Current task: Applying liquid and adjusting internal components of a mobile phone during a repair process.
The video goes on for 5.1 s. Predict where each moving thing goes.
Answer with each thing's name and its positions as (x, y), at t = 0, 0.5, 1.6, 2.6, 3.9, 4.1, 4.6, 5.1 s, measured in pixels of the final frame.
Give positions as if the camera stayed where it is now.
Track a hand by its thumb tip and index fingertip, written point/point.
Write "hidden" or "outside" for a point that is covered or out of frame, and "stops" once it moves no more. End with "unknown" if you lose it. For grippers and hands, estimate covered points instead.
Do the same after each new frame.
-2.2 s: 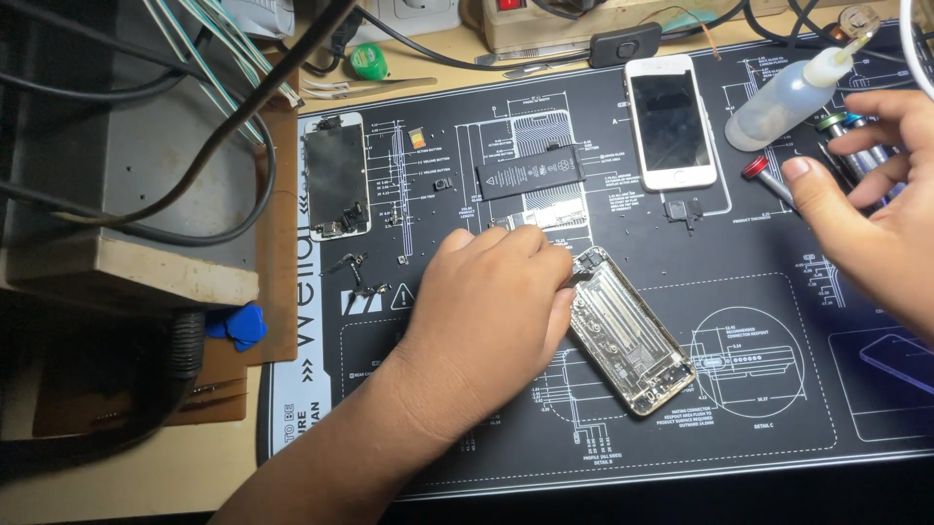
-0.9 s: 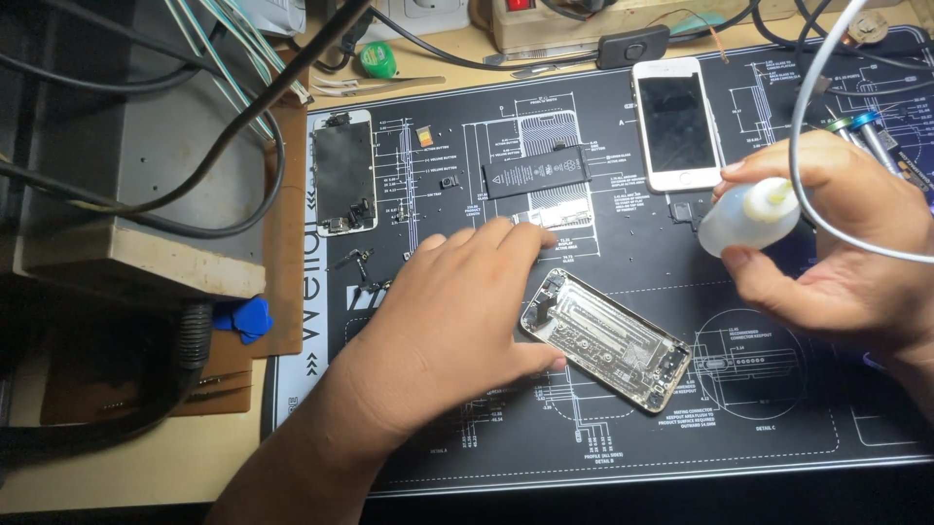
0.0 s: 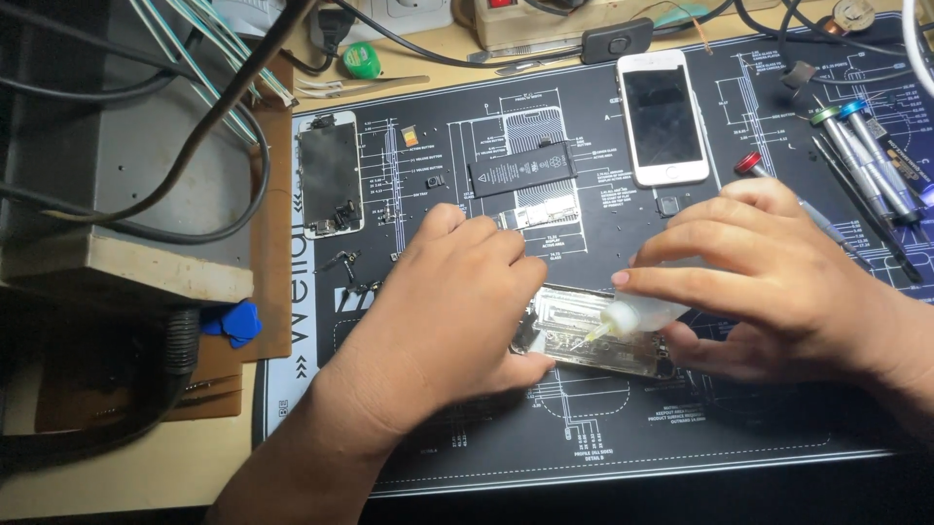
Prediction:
open phone rear housing: (595, 331) (609, 334) (615, 349) (621, 347) (616, 348) (617, 347) (596, 357) (645, 324)
translucent squeeze bottle: (652, 305) (637, 300) (632, 307) (735, 195) (764, 76) stops
left hand: (545, 365)/(510, 300) (546, 366)/(518, 320) (552, 379)/(528, 328) (545, 380)/(524, 331) (563, 362)/(526, 319) (546, 332)/(526, 325) (557, 307)/(561, 297) (577, 280)/(589, 267)
right hand: (656, 316)/(622, 281) (645, 298)/(603, 281) (641, 312)/(597, 304) (717, 227)/(737, 147) (756, 179)/(823, 241) (687, 277)/(684, 274) (667, 274)/(620, 268) (708, 223)/(570, 341)

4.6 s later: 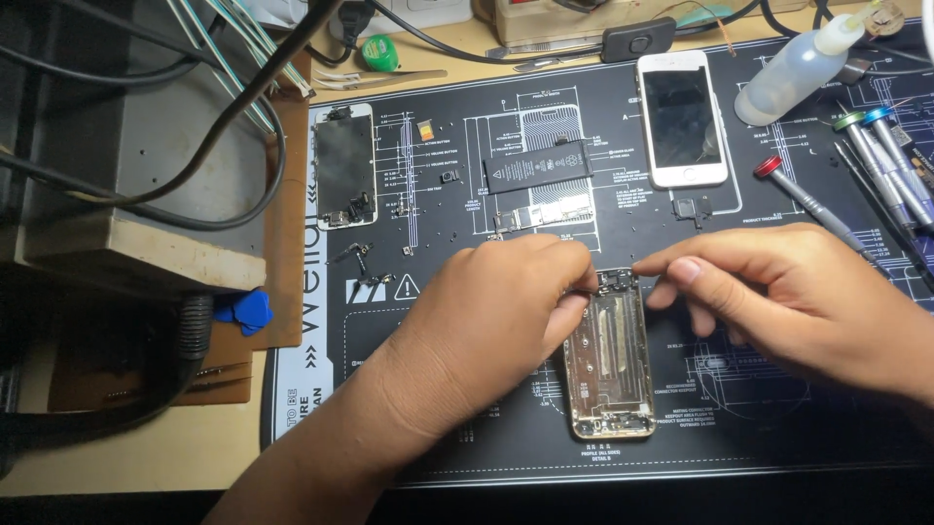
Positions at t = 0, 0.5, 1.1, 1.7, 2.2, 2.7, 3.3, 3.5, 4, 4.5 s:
open phone rear housing: (607, 354) (662, 320) (681, 319) (696, 324) (699, 331) (698, 342) (696, 351) (698, 343) (694, 317) (705, 316)
left hand: (570, 303)/(575, 292) (593, 275)/(606, 262) (600, 275)/(614, 254) (606, 274)/(611, 267) (606, 283)/(596, 272) (601, 293)/(583, 289) (598, 300)/(578, 299) (599, 296)/(579, 294) (619, 264)/(632, 253) (626, 276)/(642, 263)
right hand: (682, 273)/(635, 266) (732, 220)/(584, 336) (701, 215)/(598, 344) (707, 212)/(614, 312) (696, 212)/(611, 316) (684, 221)/(610, 333) (671, 232)/(621, 352) (678, 227)/(610, 333) (738, 226)/(615, 299) (757, 240)/(624, 301)

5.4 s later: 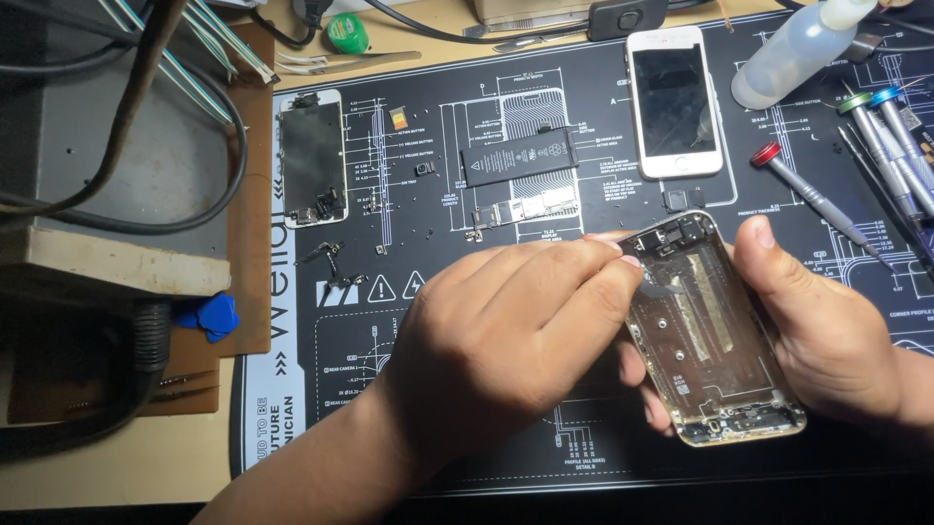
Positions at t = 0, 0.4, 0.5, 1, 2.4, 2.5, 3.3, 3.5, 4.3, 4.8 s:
open phone rear housing: (705, 328) (706, 327) (712, 328) (714, 334) (716, 345) (716, 345) (719, 358) (724, 357) (720, 332) (726, 333)
left hand: (618, 272)/(621, 273) (611, 274)/(617, 271) (614, 276)/(622, 279) (613, 282)/(619, 281) (592, 309)/(608, 294) (594, 311)/(606, 296) (606, 323)/(597, 318) (612, 318)/(604, 312) (605, 275)/(619, 270) (621, 266)/(614, 267)
right hand: (749, 221)/(618, 295) (710, 222)/(623, 318) (712, 222)/(625, 315) (690, 227)/(638, 357) (670, 240)/(659, 396) (667, 241)/(661, 400) (652, 254)/(670, 410) (660, 249)/(674, 413) (724, 234)/(646, 343) (711, 221)/(646, 350)

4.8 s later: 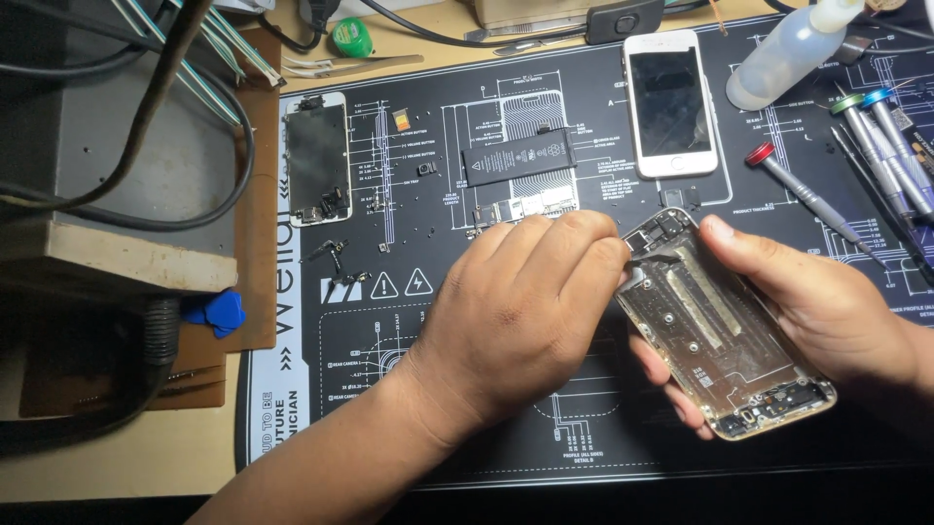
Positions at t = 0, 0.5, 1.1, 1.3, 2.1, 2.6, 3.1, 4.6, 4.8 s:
open phone rear housing: (718, 324) (724, 326) (733, 327) (736, 329) (739, 331) (739, 329) (725, 344) (755, 338) (749, 335)
left hand: (615, 258)/(609, 260) (617, 263)/(610, 261) (618, 260)/(613, 261) (618, 261)/(612, 265) (621, 264)/(616, 265) (619, 266)/(632, 258) (668, 352)/(643, 299) (611, 269)/(608, 267) (607, 271)/(601, 269)
right hand: (705, 217)/(643, 344) (697, 218)/(655, 360) (699, 217)/(662, 368) (700, 219)/(666, 376) (703, 221)/(667, 375) (713, 221)/(663, 372) (757, 252)/(641, 319) (699, 220)/(635, 342) (696, 222)/(634, 335)

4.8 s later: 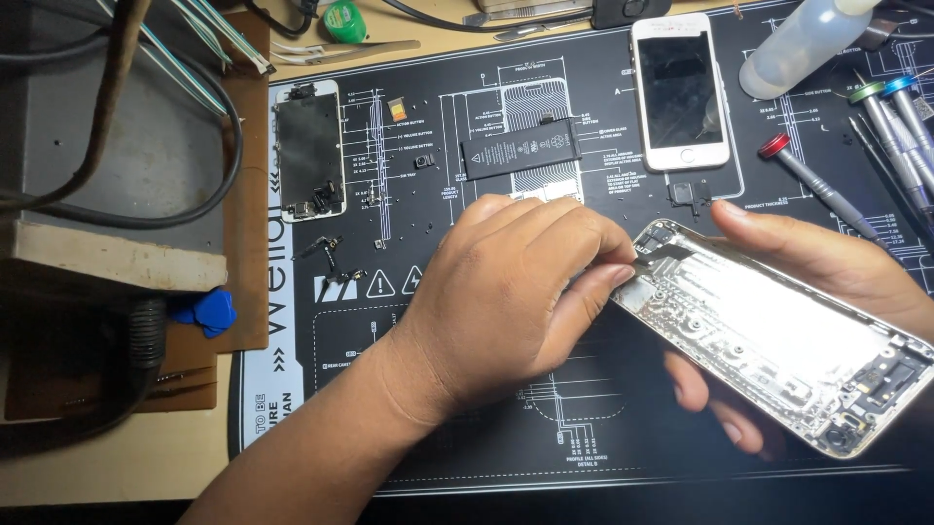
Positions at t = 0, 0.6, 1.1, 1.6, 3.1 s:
open phone rear housing: (768, 338) (694, 396) (615, 349) (612, 333) (612, 334)
red-capped screwdriver: (829, 195) (829, 195) (829, 195) (814, 165) (555, 409)
left hand: (617, 271)/(611, 268) (573, 396)/(610, 328) (531, 376)/(524, 327) (541, 389)/(520, 313) (537, 327)/(516, 329)
right hand: (710, 217)/(643, 336) (671, 325)/(679, 416) (843, 169)/(850, 164) (817, 185)/(822, 185) (653, 503)/(592, 462)

